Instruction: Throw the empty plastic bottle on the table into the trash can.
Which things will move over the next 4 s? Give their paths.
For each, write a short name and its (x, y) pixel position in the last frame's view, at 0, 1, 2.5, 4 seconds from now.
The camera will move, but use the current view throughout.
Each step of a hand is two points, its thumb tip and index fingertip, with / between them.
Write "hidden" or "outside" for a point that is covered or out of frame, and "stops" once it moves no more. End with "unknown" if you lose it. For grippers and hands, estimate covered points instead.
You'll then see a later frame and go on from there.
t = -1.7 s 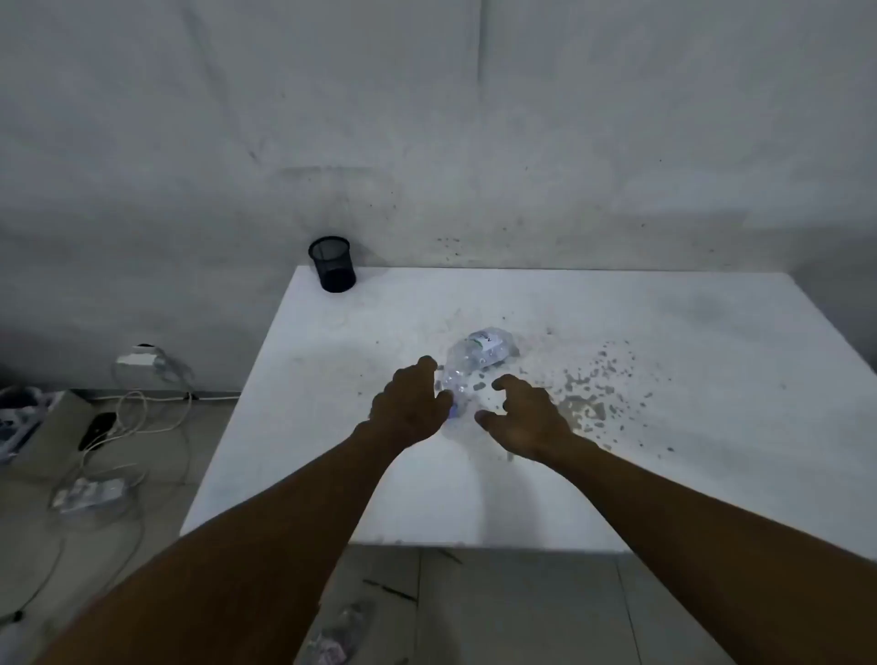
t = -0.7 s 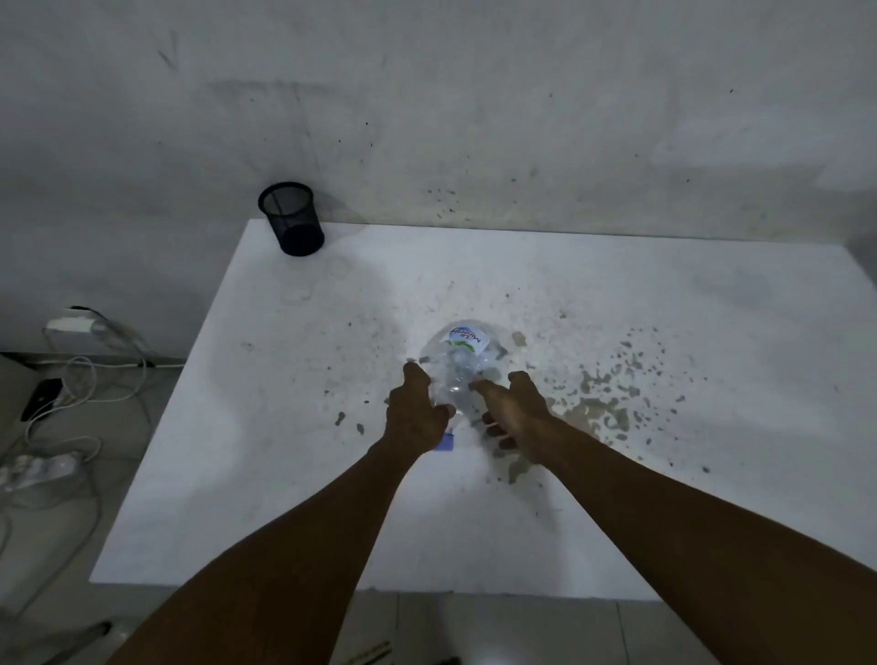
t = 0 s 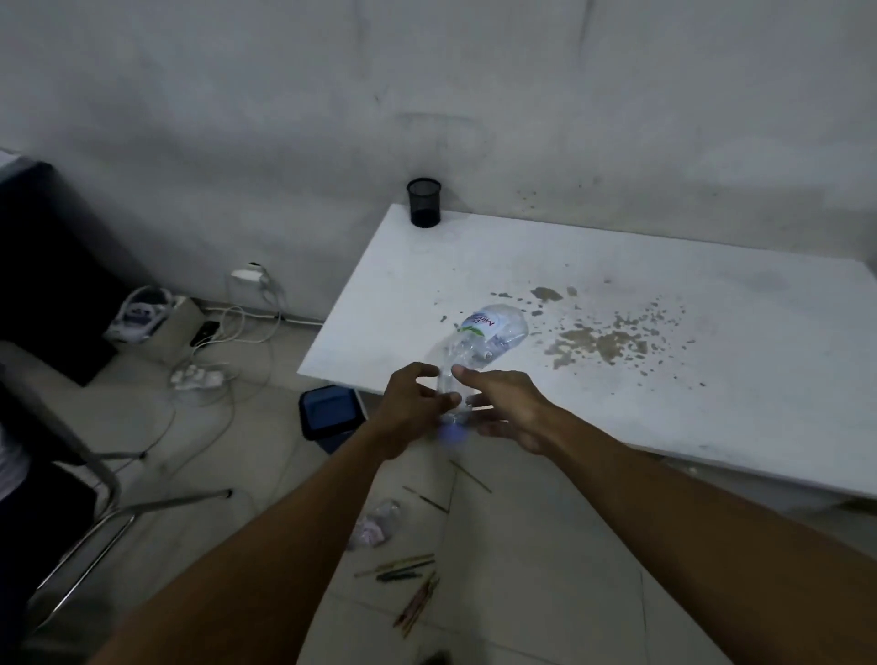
clear plastic bottle with white, blue and green label: (473, 351) (253, 434) (313, 447) (329, 419)
left hand: (458, 401)/(439, 378) (250, 448)/(258, 444) (306, 442)/(310, 448) (315, 417)/(305, 397)
right hand: (454, 369)/(457, 385) (261, 446)/(263, 455) (323, 457)/(317, 432) (332, 419)/(335, 409)

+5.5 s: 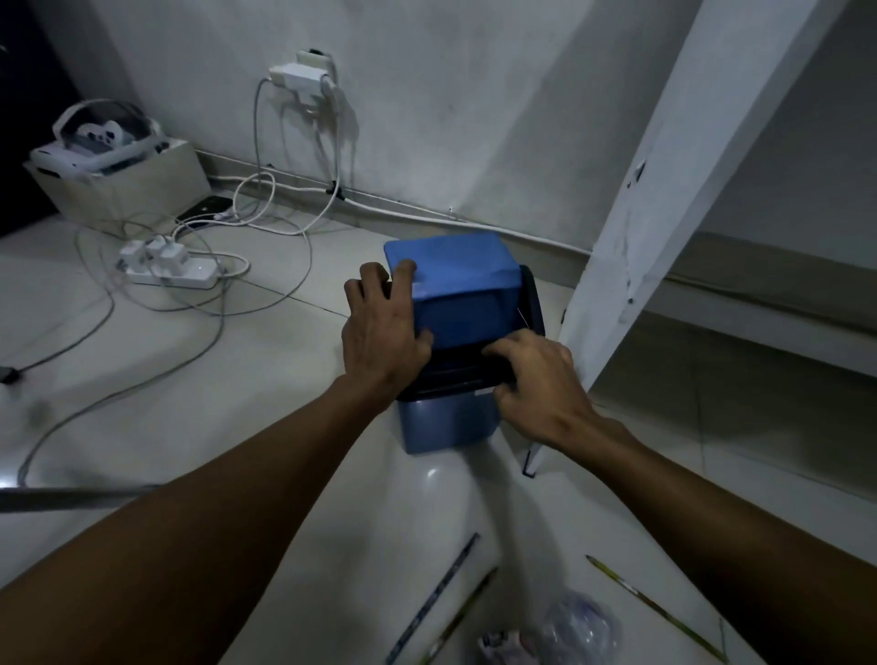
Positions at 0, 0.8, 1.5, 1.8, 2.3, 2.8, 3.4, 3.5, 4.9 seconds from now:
clear plastic bottle with red-lettered label: (551, 639) (551, 639) outside (514, 605) (522, 349) (509, 295) (462, 335) (456, 336) hidden
blue trash can with swing lid: (455, 346) (465, 366) (465, 376) (465, 376) (440, 372) (454, 358) (455, 348) (454, 348) (462, 345)
left hand: (427, 331)/(409, 268) (487, 442)/(483, 390) (470, 545)/(469, 510) (455, 461)/(455, 449) (424, 336)/(404, 262) (409, 335)/(406, 274) (415, 325)/(401, 275) (418, 324)/(401, 276) (414, 330)/(406, 274)
right hand: (503, 387)/(480, 345) (542, 537)/(525, 490) outside/(499, 608) outside/(508, 556) (522, 356)/(537, 323) (510, 303)/(522, 272) (487, 326)/(474, 310) (484, 332)/(475, 315) (412, 393)/(426, 391)

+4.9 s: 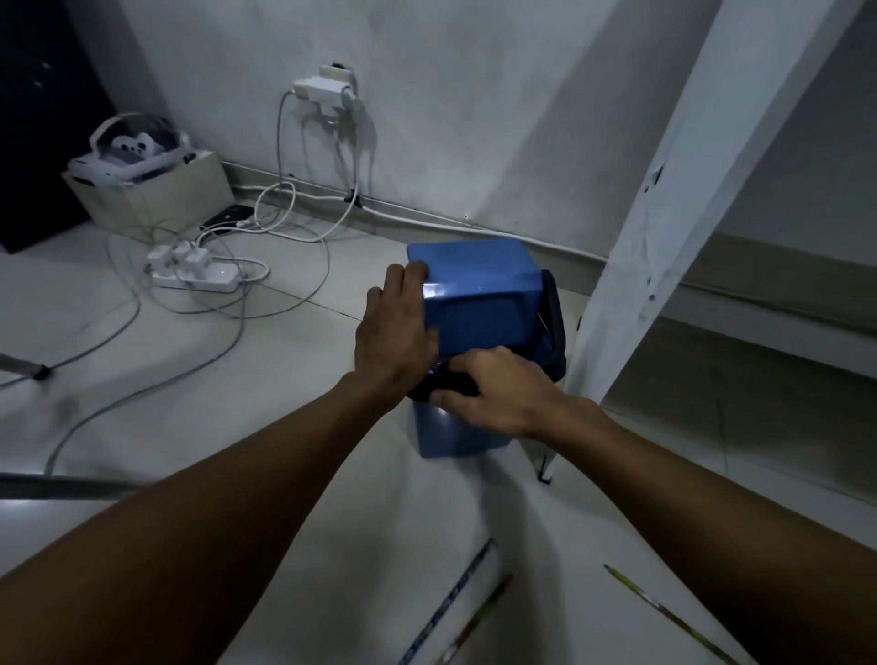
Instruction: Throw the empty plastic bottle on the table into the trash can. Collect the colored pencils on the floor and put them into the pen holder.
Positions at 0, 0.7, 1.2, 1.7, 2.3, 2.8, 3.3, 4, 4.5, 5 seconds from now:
blue trash can with swing lid: (480, 346) (479, 347) (481, 355) (474, 363) (479, 366) (483, 375) stops
light blue patterned pencil: (448, 601) (448, 601) (448, 601) (448, 601) (448, 601) (448, 601) (448, 601) (456, 574) (443, 568) (573, 638)
yellow-green patterned pencil: (476, 620) (476, 620) (476, 620) (476, 620) (476, 620) (476, 620) (476, 620) (450, 655) (495, 629) (614, 646)
left hand: (433, 329)/(426, 274) (445, 297)/(427, 258) (448, 297)/(427, 266) (450, 292)/(430, 278) (448, 289)/(437, 265) (451, 312)/(430, 285) (481, 522)/(473, 524) (458, 574)/(444, 569) (447, 577)/(457, 549) (612, 621)/(603, 638)
right hand: (430, 391)/(443, 390) (431, 413)/(469, 382) (446, 407)/(465, 393) (503, 359)/(512, 323) (493, 398)/(484, 364) (506, 418)/(499, 374) (529, 566)/(519, 527) (480, 642)/(467, 608) (511, 631)/(501, 627) (616, 646)/(612, 641)

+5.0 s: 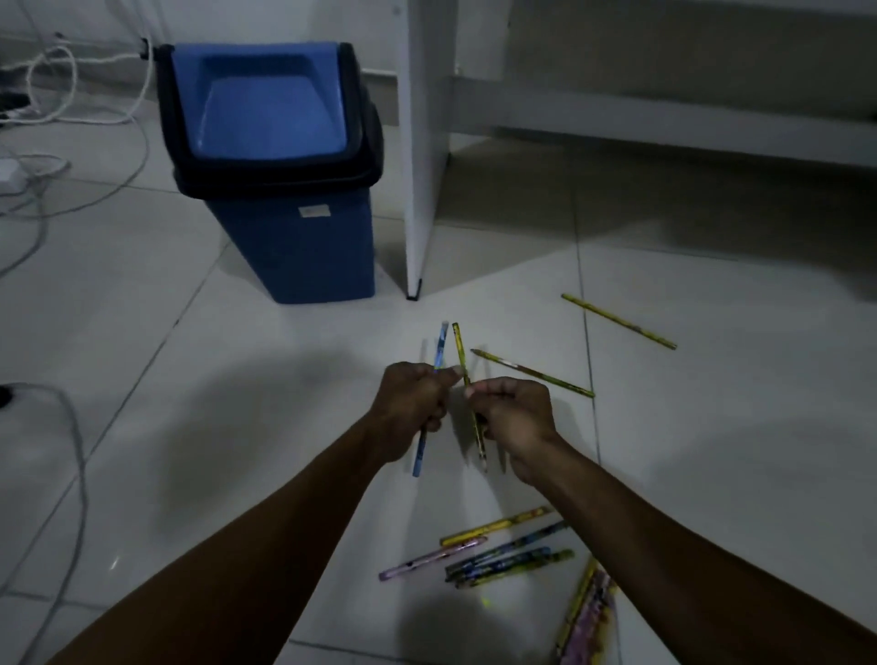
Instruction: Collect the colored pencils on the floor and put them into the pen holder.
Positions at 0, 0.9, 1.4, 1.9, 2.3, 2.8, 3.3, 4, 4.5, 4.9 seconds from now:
light blue patterned pencil: (430, 398) (455, 391) (460, 379) (454, 352) (451, 359) (429, 356) (476, 358) (495, 367) (548, 370) (551, 389)
yellow-green patterned pencil: (469, 395) (463, 385) (468, 371) (468, 336) (454, 334) (479, 352) (492, 369) (545, 387) (561, 383) (563, 381)
yellow-green patterned pencil: (533, 373) (524, 371) (533, 359) (538, 389) (520, 369) (541, 344) (521, 362) (557, 386) (567, 383) (568, 380)
left hand: (460, 372)/(453, 386) (460, 364)/(471, 366) (460, 353)/(472, 352) (459, 323)/(464, 322) (447, 328)/(455, 322) (461, 350)/(465, 344) (510, 371)/(505, 379) (503, 351)/(502, 345) (544, 369)/(552, 358) (524, 375)/(553, 363)
right hand: (468, 392)/(466, 391) (551, 381)/(549, 369) (547, 388)/(537, 380) (525, 392)/(515, 391) (495, 362)/(491, 367) (511, 349)/(509, 350) (494, 352)/(487, 356) (532, 366)/(537, 386) (562, 328)/(550, 365) (557, 339)/(547, 363)

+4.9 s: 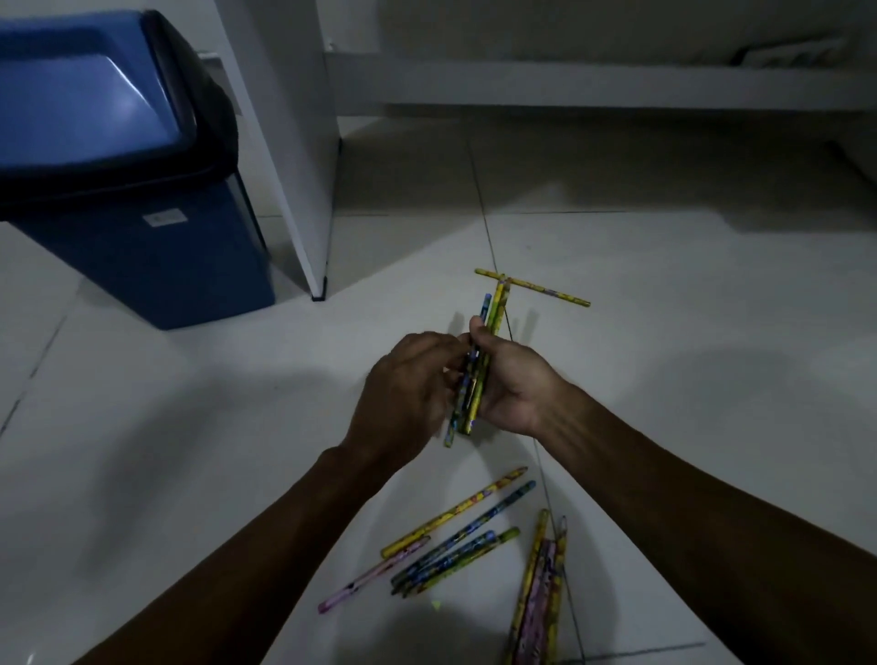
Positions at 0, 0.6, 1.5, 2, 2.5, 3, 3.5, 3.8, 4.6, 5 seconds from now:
light blue patterned pencil: (467, 370) (446, 383) (414, 355) (405, 356) (383, 336) (354, 418) (359, 424) (366, 426) (372, 425) (358, 421)
yellow-green patterned pencil: (481, 359) (455, 383) (424, 360) (416, 363) hidden hidden hidden hidden hidden hidden
yellow-green patterned pencil: (488, 357) (463, 384) (432, 362) (424, 364) hidden hidden hidden hidden hidden hidden
yellow patterned pencil: (533, 287) (533, 287) (527, 283) (519, 291) (408, 378) (365, 445) (364, 447) (379, 449) (379, 450) (367, 450)
yellow-orange patterned pencil: (454, 511) (454, 511) (454, 511) (454, 511) (454, 511) (454, 511) (448, 517) (429, 502) (382, 415) (361, 417)
left hand: (435, 362)/(464, 343) (447, 311)/(476, 325) (414, 318)/(434, 319) (410, 319)/(422, 321) (450, 351)/(433, 350) (406, 407)/(399, 438) (405, 415)/(394, 425) (439, 433)/(419, 450) (405, 408)/(416, 427) (385, 401)/(390, 404)
right hand: (468, 316)/(461, 343) (433, 353)/(422, 386) (539, 303)/(539, 295) (549, 307)/(548, 302) (441, 363)/(445, 364) (433, 420)/(434, 412) (490, 494)/(483, 484) (482, 480)/(474, 477) (488, 479)/(491, 455) (504, 513)/(495, 505)

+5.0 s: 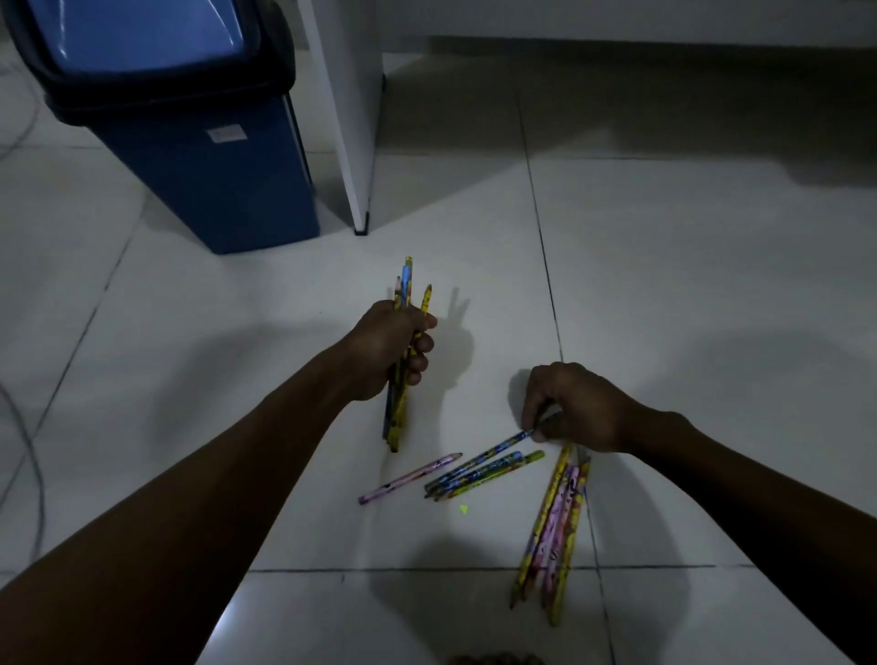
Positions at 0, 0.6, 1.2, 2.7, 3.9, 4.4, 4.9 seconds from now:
light blue patterned pencil: (400, 340) (377, 338) (393, 370) (397, 363) (388, 370) (405, 359) (439, 372)
yellow-orange patterned pencil: (403, 336) (378, 328) (393, 356) (384, 363) (374, 364) (393, 357) (428, 368)
long dark blue patterned pencil: (491, 452) (459, 382) (394, 402) (403, 409) (401, 410) (424, 386) (449, 402)
pink patterned pencil: (410, 477) (410, 477) (410, 477) (404, 352) (404, 375) hidden hidden
short blue patterned pencil: (474, 474) (474, 474) (474, 474) (479, 492) (407, 346) (416, 344) hidden
short green patterned pencil: (493, 476) (493, 476) (493, 476) (493, 476) (493, 476) (490, 421) (479, 342)
left hand: (427, 323)/(431, 326) (430, 303)/(423, 325) (452, 357)/(444, 386) (425, 327)/(433, 336) (405, 311)/(425, 325) (420, 312)/(435, 308) (467, 306)/(469, 328)
right hand: (532, 437)/(524, 429) (522, 381)/(512, 373) (459, 344)/(477, 315) (497, 486)/(487, 471) (483, 494)/(475, 461) (504, 425)/(503, 422) (481, 333)/(481, 329)

